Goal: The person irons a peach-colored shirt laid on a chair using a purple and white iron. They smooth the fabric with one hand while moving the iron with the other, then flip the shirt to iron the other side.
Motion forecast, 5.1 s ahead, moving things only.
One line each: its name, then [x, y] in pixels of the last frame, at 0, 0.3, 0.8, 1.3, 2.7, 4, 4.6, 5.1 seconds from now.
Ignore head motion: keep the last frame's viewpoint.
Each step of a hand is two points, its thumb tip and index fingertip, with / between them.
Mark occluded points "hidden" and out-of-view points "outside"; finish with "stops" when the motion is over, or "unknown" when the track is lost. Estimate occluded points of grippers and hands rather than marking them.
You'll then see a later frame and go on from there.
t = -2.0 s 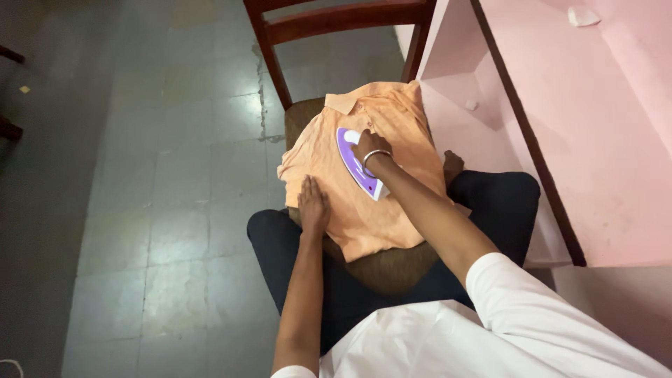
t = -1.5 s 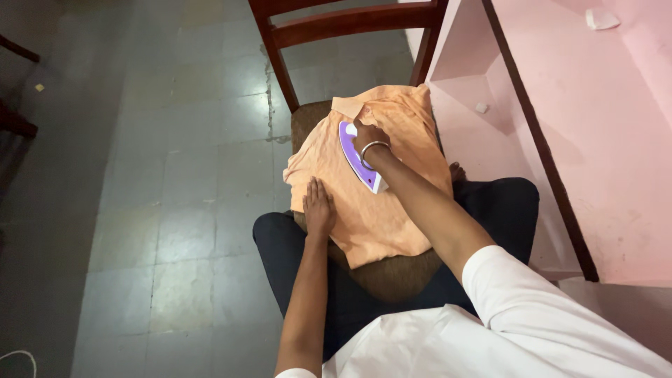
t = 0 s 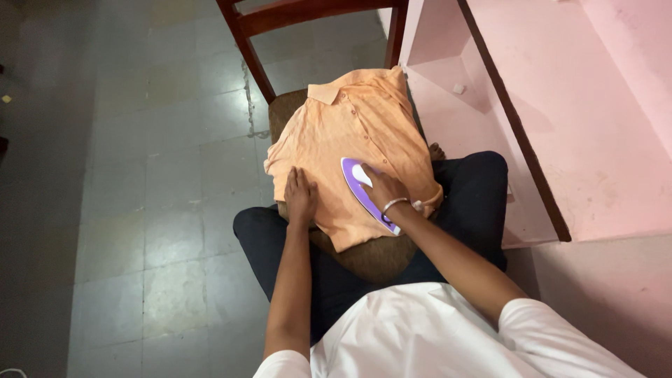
purple and white iron: [369, 194] [361, 181] [344, 151] [345, 151] [362, 187] [282, 169] [291, 171] [313, 167]
left hand: [314, 183]/[299, 169] [315, 185]/[300, 170] [340, 207]/[305, 166] [342, 210]/[307, 166] [362, 189]/[359, 189] [279, 175]/[278, 167] [288, 174]/[282, 160] [328, 162]/[308, 157]
right hand: [361, 185]/[363, 165] [351, 169]/[353, 151] [334, 136]/[336, 119] [335, 135]/[338, 123] [356, 172]/[356, 164] [349, 267]/[355, 262] [400, 187]/[400, 189] [402, 180]/[406, 164]

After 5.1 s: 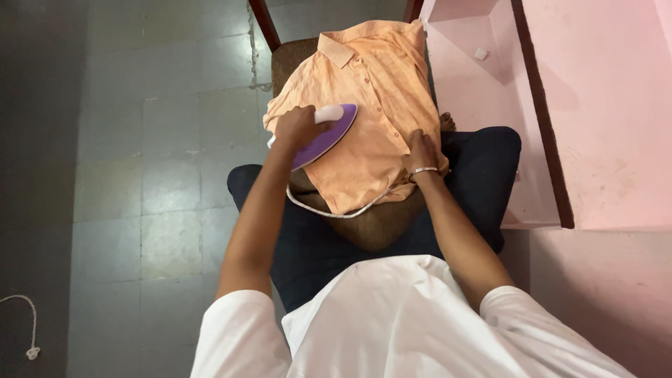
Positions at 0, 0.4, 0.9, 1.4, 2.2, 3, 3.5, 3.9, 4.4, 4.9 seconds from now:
purple and white iron: [316, 132] [334, 115] [331, 119] [303, 147] [336, 120] [313, 146] [331, 144] [351, 135] [354, 135] [320, 150]
left hand: [332, 128]/[311, 121] [350, 105]/[332, 101] [346, 111]/[329, 105] [313, 141]/[296, 136] [352, 115]/[333, 109] [326, 140]/[310, 134] [346, 141]/[330, 133] [368, 134]/[353, 124] [371, 135]/[356, 126] [335, 143]/[317, 139]
right hand: [407, 154]/[413, 137] [405, 161]/[389, 141] [370, 164]/[375, 127] [368, 167]/[381, 120] [371, 173]/[382, 120] [373, 174]/[385, 121] [374, 174]/[393, 120] [373, 173]/[399, 120] stops

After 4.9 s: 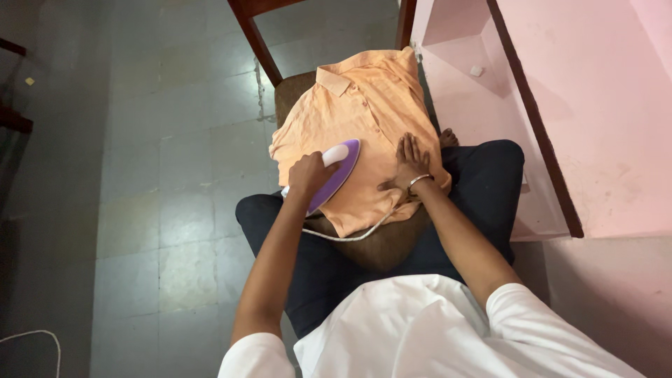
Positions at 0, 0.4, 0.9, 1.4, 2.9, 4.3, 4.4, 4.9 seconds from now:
purple and white iron: [327, 173] [328, 163] [332, 138] [335, 137] [313, 134] [329, 129] [330, 126] [329, 149]
left hand: [340, 165]/[322, 163] [339, 150]/[324, 154] [338, 117]/[326, 122] [339, 117]/[328, 124] [311, 111]/[304, 123] [330, 106]/[324, 116] [329, 102]/[323, 112] [330, 126]/[322, 138]
right hand: [378, 190]/[404, 136] [379, 191]/[403, 136] [381, 191]/[403, 139] [383, 190]/[404, 137] [383, 192]/[404, 138] [384, 189]/[404, 137] [386, 190]/[395, 140] [383, 194]/[381, 152]

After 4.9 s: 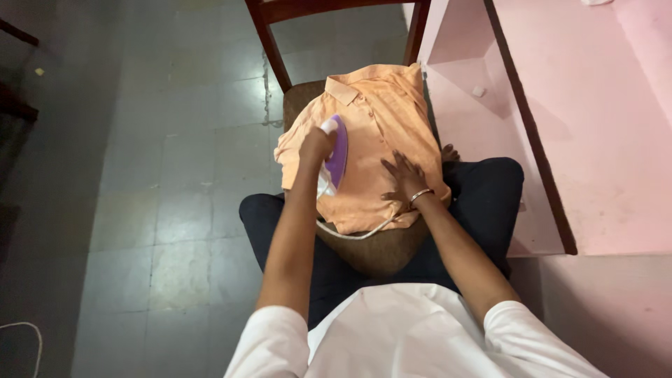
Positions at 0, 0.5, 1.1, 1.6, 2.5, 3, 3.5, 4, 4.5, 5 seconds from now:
purple and white iron: [332, 153] [335, 197] [335, 167] [329, 154] [335, 177] [352, 165] [336, 183] [336, 183] [337, 174] [338, 168]
left hand: [335, 131]/[326, 143] [346, 181]/[331, 189] [340, 145]/[329, 155] [338, 137]/[324, 143] [353, 176]/[334, 170] [371, 165]/[350, 158] [355, 182]/[334, 179] [356, 181]/[333, 180] [357, 168]/[336, 167] [355, 160]/[336, 157]
right hand: [383, 200]/[383, 159] [381, 199]/[383, 159] [380, 200]/[382, 160] [377, 190]/[382, 160] [376, 200]/[394, 151] stops

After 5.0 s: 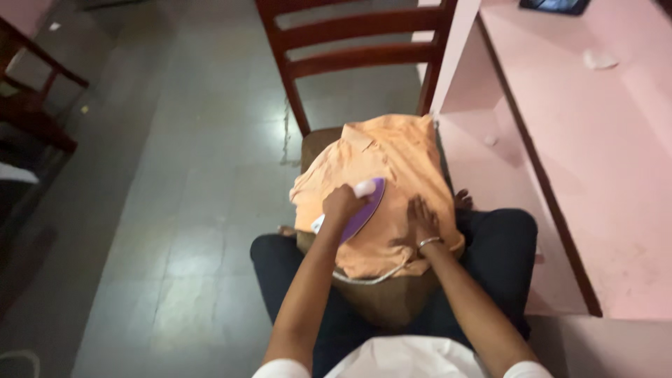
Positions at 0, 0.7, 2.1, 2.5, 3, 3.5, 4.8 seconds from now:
purple and white iron: [354, 207] [356, 191] [348, 239] [351, 216] [352, 191] [347, 219] [353, 194]
left hand: [371, 199]/[352, 195] [371, 182]/[354, 178] [369, 230]/[348, 233] [368, 205]/[350, 207] [369, 180]/[349, 179] [363, 208]/[342, 213] [367, 180]/[346, 183]

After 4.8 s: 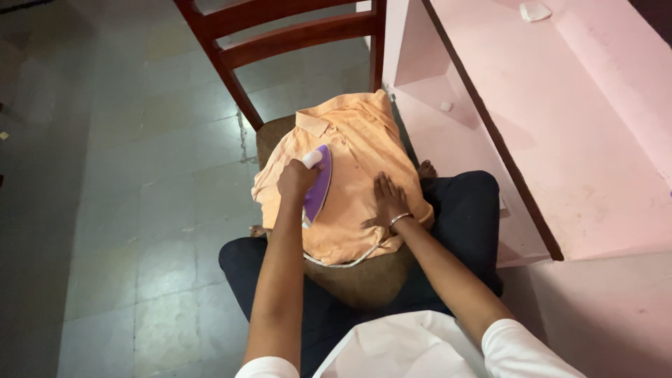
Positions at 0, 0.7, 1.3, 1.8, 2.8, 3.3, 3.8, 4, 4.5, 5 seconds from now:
purple and white iron: [312, 183] [317, 214] [328, 222] [332, 200] [317, 208] [321, 227] [313, 202] [310, 184] [318, 209] [324, 228]
left hand: [323, 166]/[303, 172] [332, 203]/[311, 211] [344, 211]/[323, 216] [345, 189]/[326, 191] [332, 196]/[311, 203] [333, 216]/[316, 224] [319, 184]/[305, 194] [316, 164]/[302, 175] [327, 192]/[310, 202] [336, 209]/[318, 222]

